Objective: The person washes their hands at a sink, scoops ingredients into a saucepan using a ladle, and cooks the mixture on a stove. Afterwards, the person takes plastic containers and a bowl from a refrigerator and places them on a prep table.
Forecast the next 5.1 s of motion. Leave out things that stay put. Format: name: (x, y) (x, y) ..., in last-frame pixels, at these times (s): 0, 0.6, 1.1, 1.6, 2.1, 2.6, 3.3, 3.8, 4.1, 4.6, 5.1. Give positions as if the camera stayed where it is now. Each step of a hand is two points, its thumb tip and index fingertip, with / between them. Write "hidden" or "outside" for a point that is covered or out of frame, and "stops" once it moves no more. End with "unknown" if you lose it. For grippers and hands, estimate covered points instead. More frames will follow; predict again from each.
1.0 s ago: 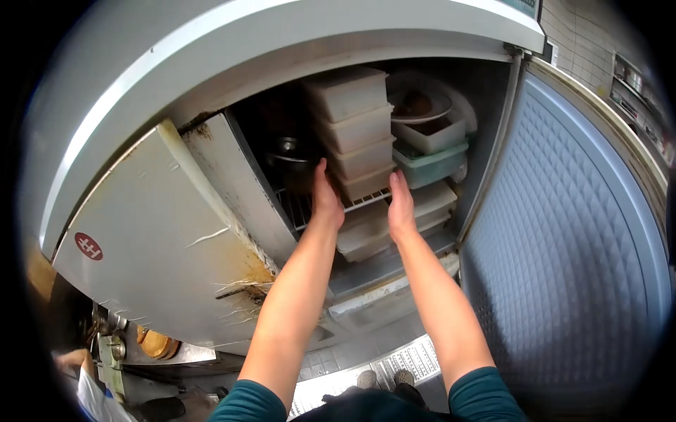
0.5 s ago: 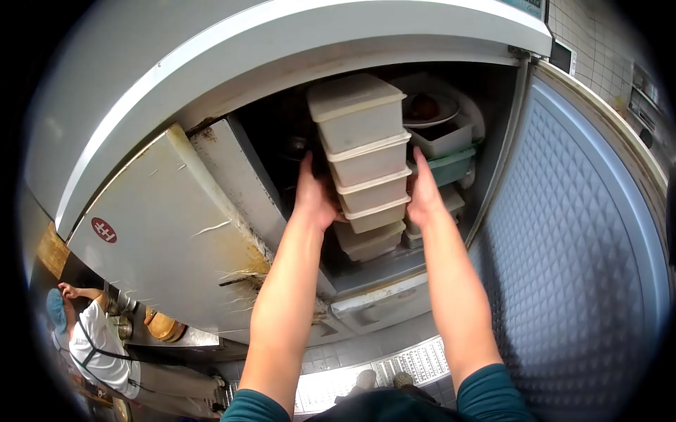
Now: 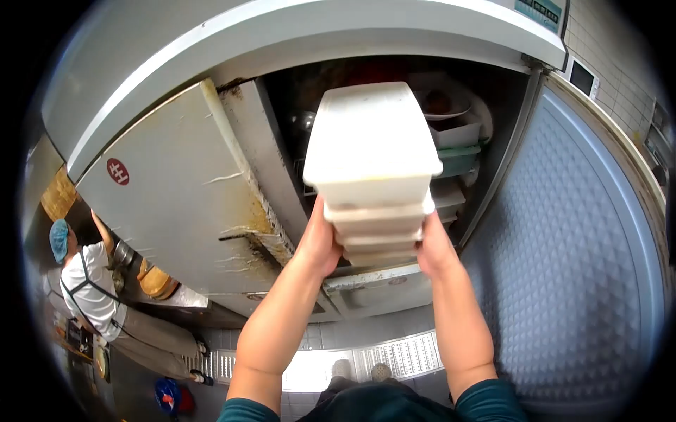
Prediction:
stack of white lidded plastic containers: (374, 172) (206, 406) outside outside stops
steel bowl of shrimp: (304, 123) (304, 123) (304, 123) (304, 123) (304, 123) (322, 122) (424, 209) (427, 183) (419, 185) (419, 185) hidden
round clear plastic tub of yellow paste: (316, 147) (316, 147) (316, 147) (316, 147) (316, 147) (328, 147) (348, 149) (327, 243) (269, 321) (239, 372) (208, 381)
refrigerator door with blue quilted lining: (570, 258) (570, 258) (570, 258) (570, 258) (570, 258) (570, 258) (570, 258) (570, 258) (570, 258) (558, 284) (395, 281)
left hand: (330, 186)/(349, 185) (254, 402)/(258, 389) outside outside (292, 311)/(285, 297) (330, 161)/(314, 144) (353, 158)/(341, 158) (326, 283)/(314, 273) (274, 349)/(264, 344) (248, 393)/(239, 390) (225, 401)/(218, 402)
right hand: (426, 193)/(403, 188) (267, 390)/(264, 382) outside outside (335, 152)/(352, 129) (334, 129)/(338, 127) (447, 243)/(451, 234) (430, 205)/(439, 192) (408, 355)/(412, 357) (516, 396)/(504, 385) (343, 378)/(349, 377)

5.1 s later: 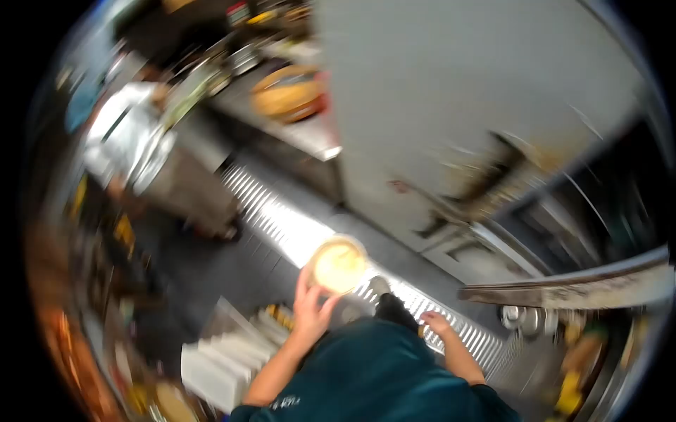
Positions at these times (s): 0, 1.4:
stack of white lidded plastic containers: (225, 366) (200, 369)
round clear plastic tub of yellow paste: (338, 265) (215, 391)
left hand: (337, 296)/(327, 293) (246, 402)/(242, 388)
right hand: (422, 316)/(422, 317) (180, 362)/(199, 370)

